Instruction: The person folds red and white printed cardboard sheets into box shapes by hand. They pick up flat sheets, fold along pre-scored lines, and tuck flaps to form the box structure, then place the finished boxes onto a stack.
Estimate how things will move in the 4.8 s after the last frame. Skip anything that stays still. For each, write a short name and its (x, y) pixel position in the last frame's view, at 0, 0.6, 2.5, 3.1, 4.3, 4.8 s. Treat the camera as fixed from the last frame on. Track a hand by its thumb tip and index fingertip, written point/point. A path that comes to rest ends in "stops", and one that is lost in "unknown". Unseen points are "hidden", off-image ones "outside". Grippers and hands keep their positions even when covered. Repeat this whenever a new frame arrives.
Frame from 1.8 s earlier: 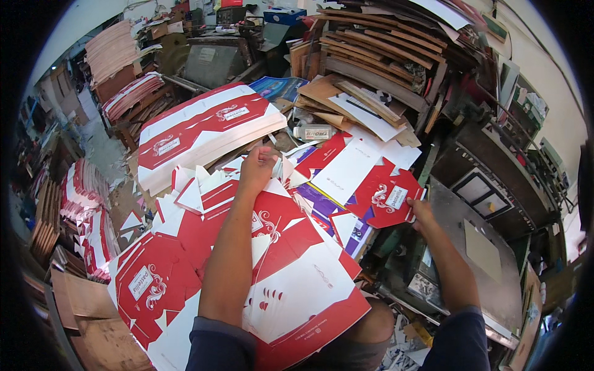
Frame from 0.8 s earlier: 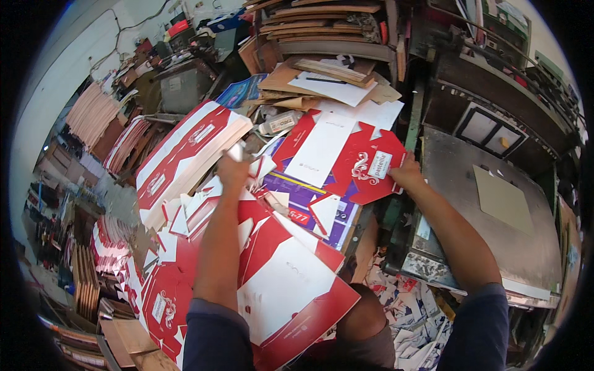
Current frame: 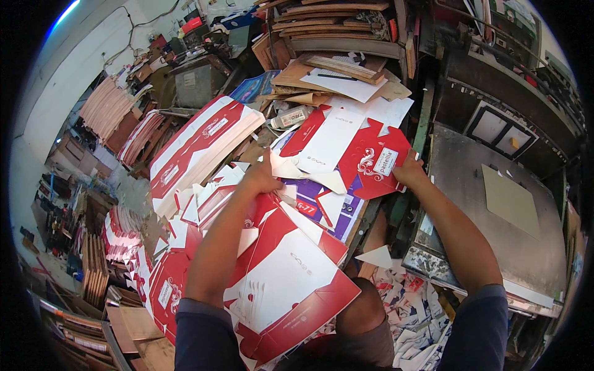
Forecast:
left hand: (285, 183)/(267, 148) (283, 174)/(273, 155) (280, 171)/(268, 154) (324, 132)/(324, 117) (295, 103)/(292, 96) (327, 96)/(326, 94)
right hand: (392, 170)/(414, 150) (394, 172)/(414, 152) (395, 162)/(404, 149) (394, 161)/(405, 149) (396, 158)/(408, 145) (399, 155)/(409, 146)

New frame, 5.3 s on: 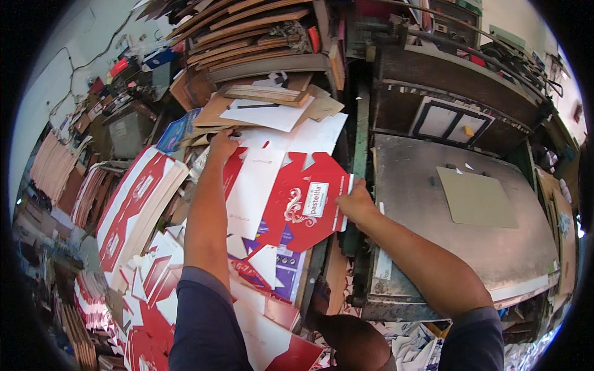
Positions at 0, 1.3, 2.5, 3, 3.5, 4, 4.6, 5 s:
single red and white box blank: (277, 190) (273, 200) (253, 252) stops
bundle of red and white die-cut sheets: (148, 352) (148, 352) outside outside outside outside outside outside
bundle of red and white die-cut sheets: (265, 343) (265, 343) outside outside outside outside outside outside
left hand: (239, 141)/(231, 134) (219, 181)/(211, 173) outside outside outside outside outside outside
right hand: (342, 196)/(354, 184) (337, 203)/(359, 188) outside outside outside/(147, 365) outside outside outside

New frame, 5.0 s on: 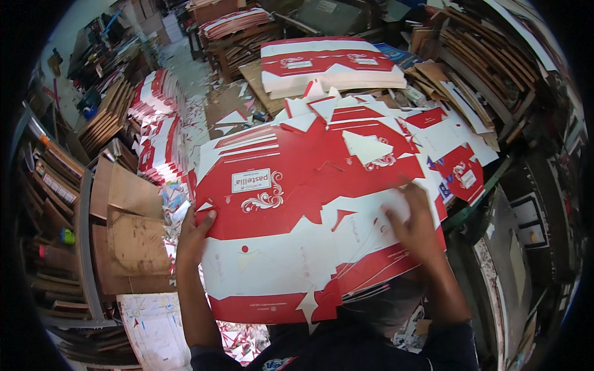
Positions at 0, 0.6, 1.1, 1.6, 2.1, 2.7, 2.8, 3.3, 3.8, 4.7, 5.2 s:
bundle of red and white die-cut sheets: (263, 227) (293, 239) (246, 261) (225, 241) (189, 189) (234, 277) (207, 279) (156, 152) (180, 158) (184, 154) hidden
bundle of red and white die-cut sheets: (381, 195) (407, 205) (386, 226) (434, 228) (448, 188) (447, 271) (427, 249) (468, 144) (432, 141) (504, 117) (496, 102)
left hand: (212, 213)/(206, 201) (244, 249)/(229, 225) (201, 310)/(161, 272) (175, 309)/(129, 260) (107, 250)/(86, 199) (156, 261)/(177, 233) (110, 282)/(151, 251) (118, 279)/(75, 248) (127, 236)/(110, 212) (102, 178)/(119, 159) (253, 143)/(219, 125)
right hand: (385, 213)/(392, 186) (441, 185)/(450, 182) (425, 226)/(443, 204) (479, 254)/(481, 232) (510, 220)/(504, 195) (520, 192)/(503, 201) (499, 155)/(480, 162) (502, 213)/(492, 186) (482, 168)/(475, 154) (543, 162)/(535, 148) (543, 176)/(538, 148)

